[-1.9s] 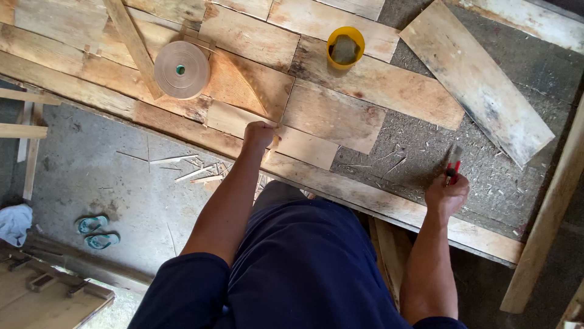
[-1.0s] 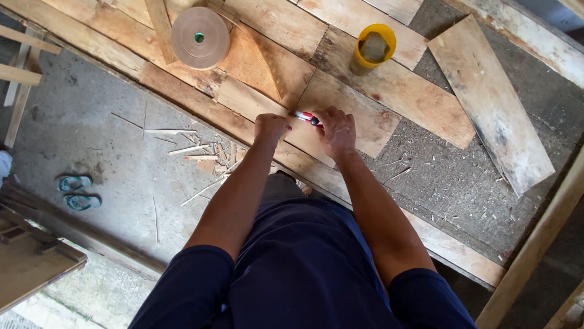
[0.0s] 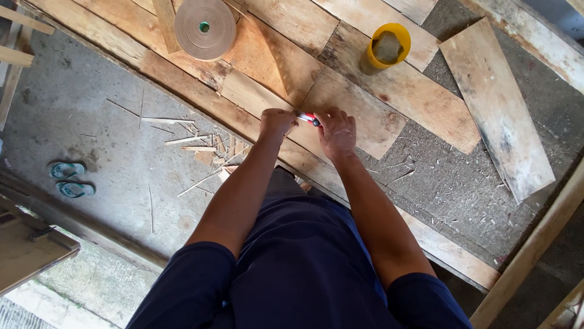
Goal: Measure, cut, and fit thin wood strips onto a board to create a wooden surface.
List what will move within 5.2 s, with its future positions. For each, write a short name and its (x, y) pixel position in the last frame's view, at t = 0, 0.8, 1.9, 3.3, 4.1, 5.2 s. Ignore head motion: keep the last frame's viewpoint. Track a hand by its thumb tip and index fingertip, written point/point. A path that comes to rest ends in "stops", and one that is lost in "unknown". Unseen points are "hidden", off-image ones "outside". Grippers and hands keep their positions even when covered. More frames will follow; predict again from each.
red utility knife: (309, 119) (395, 134) (398, 107) stops
strip of brown paper tape: hidden (137, 137) (214, 106) (306, 65) (311, 65) (305, 68)
left hand: (294, 118)/(294, 120) (114, 134)/(112, 134) (204, 106)/(202, 103) (305, 69)/(305, 67) (310, 68)/(302, 78) (302, 72)/(290, 80)
right hand: (319, 128)/(317, 114) (385, 142)/(407, 128) (271, 78)/(279, 59) (314, 63)/(313, 51) (320, 52)/(326, 40) (309, 62)/(314, 44)

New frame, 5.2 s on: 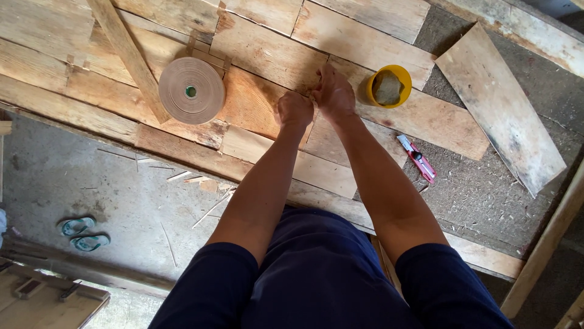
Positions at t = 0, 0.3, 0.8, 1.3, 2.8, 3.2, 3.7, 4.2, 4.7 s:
red utility knife: (417, 158) (417, 158) (417, 158) (417, 158) (415, 151) (412, 160) (365, 154) (371, 161) (323, 116)
left hand: (308, 96)/(295, 104) (312, 95)/(297, 105) (305, 98)/(292, 100) (299, 98)/(284, 106) (300, 104)/(299, 111) (300, 103)/(299, 107) (298, 101)/(296, 102) stops
right hand: (314, 92)/(319, 74) (313, 92)/(320, 75) (321, 81)/(329, 74) (313, 85)/(326, 78) (410, 156)/(434, 140) (408, 175)/(420, 156) (366, 156)/(368, 149) (362, 166)/(371, 154) (330, 122)/(332, 113)

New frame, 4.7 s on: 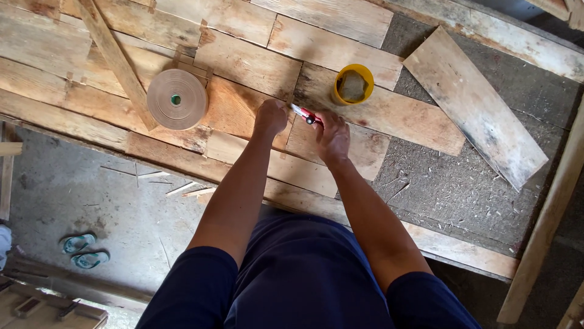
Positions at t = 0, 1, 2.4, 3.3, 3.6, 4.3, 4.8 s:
red utility knife: (308, 115) (304, 111) (426, 174) stops
strip of brown paper tape: hidden hidden (304, 148) (302, 128) (300, 108) (299, 102) (300, 102)
left hand: (283, 108)/(283, 111) (283, 107)/(284, 112) (297, 148)/(297, 145) (304, 128)/(298, 127) (303, 110)/(299, 116) (296, 99)/(294, 110) (298, 99)/(288, 114)
right hand: (316, 123)/(317, 115) (311, 120)/(311, 105) (322, 149)/(321, 146) (308, 123)/(309, 125) (306, 99)/(306, 100) (302, 96)/(304, 96) (301, 98)/(311, 89)

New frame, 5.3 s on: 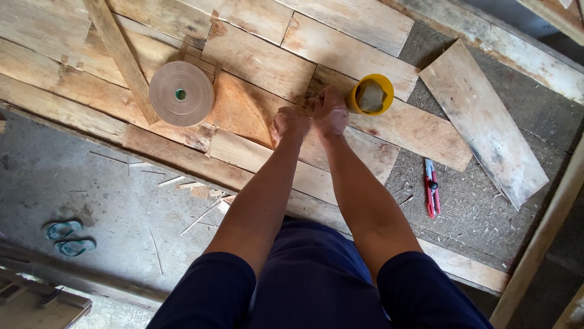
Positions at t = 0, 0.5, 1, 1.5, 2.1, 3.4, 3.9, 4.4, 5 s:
red utility knife: (431, 187) (431, 187) (431, 187) (430, 171) (325, 117) (360, 138) (421, 179) (433, 185) (433, 185)
strip of brown paper tape: (308, 111) (305, 131) (301, 135) (295, 134) (294, 132) (293, 134) (275, 142) (242, 154) (221, 195)
left hand: (302, 106)/(297, 121) (303, 112)/(298, 117) (301, 109)/(300, 115) (299, 112)/(298, 115) (298, 111)/(297, 111) (298, 112)/(296, 116) (259, 121)/(261, 124) (221, 146)/(220, 149) (199, 195)/(200, 195)
right hand: (314, 98)/(323, 96) (307, 109)/(320, 92) (400, 161)/(415, 154) (424, 181)/(436, 174) (331, 125)/(336, 115) (366, 145)/(368, 138) (417, 188)/(432, 178) (324, 117)/(328, 129) (316, 104)/(335, 106)

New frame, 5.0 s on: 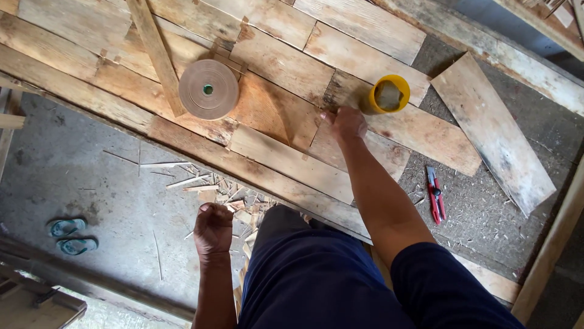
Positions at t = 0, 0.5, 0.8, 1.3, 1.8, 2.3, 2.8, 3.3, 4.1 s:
yellow cup with sponge: (389, 95) (389, 95) (389, 95) (389, 95) (389, 95) (389, 95) (378, 103) (385, 122) (450, 149)
strip of brown paper tape: (228, 209) (231, 199) (232, 200) (233, 200) (233, 205) (233, 209) (235, 201) (238, 213) (269, 203)
left hand: (207, 211)/(208, 211) (214, 200)/(217, 199) (213, 200)/(215, 200) (214, 199)/(215, 199) (201, 212)/(204, 209) (209, 203)/(213, 199) (222, 195)/(221, 188) (222, 206)/(221, 199) (268, 209)/(260, 186)
right hand: (321, 116)/(340, 118) (322, 110)/(338, 113) (321, 113)/(337, 117) (338, 102)/(335, 104) (336, 75)/(330, 76) (329, 79)/(324, 82) (354, 123)/(388, 118) (361, 128)/(380, 117) (418, 188)/(455, 186)

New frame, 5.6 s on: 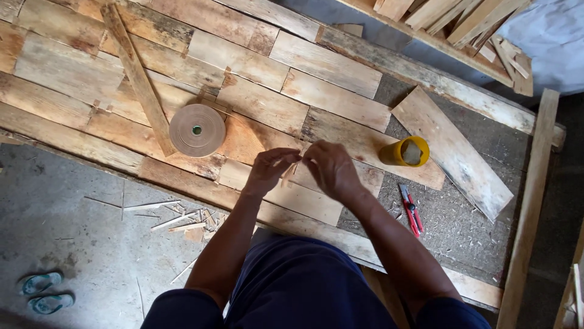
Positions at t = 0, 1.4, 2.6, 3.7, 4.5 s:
strip of brown paper tape: (297, 162) (312, 104) (312, 101) (309, 102) (306, 114)
left hand: (288, 156)/(298, 153) (308, 103)/(311, 110) (311, 100)/(310, 112) (311, 102)/(307, 114) (293, 96)/(298, 110)
right hand: (305, 161)/(307, 159) (314, 93)/(317, 94) (311, 97)/(326, 88) (310, 93)/(323, 87) (306, 103)/(322, 86)

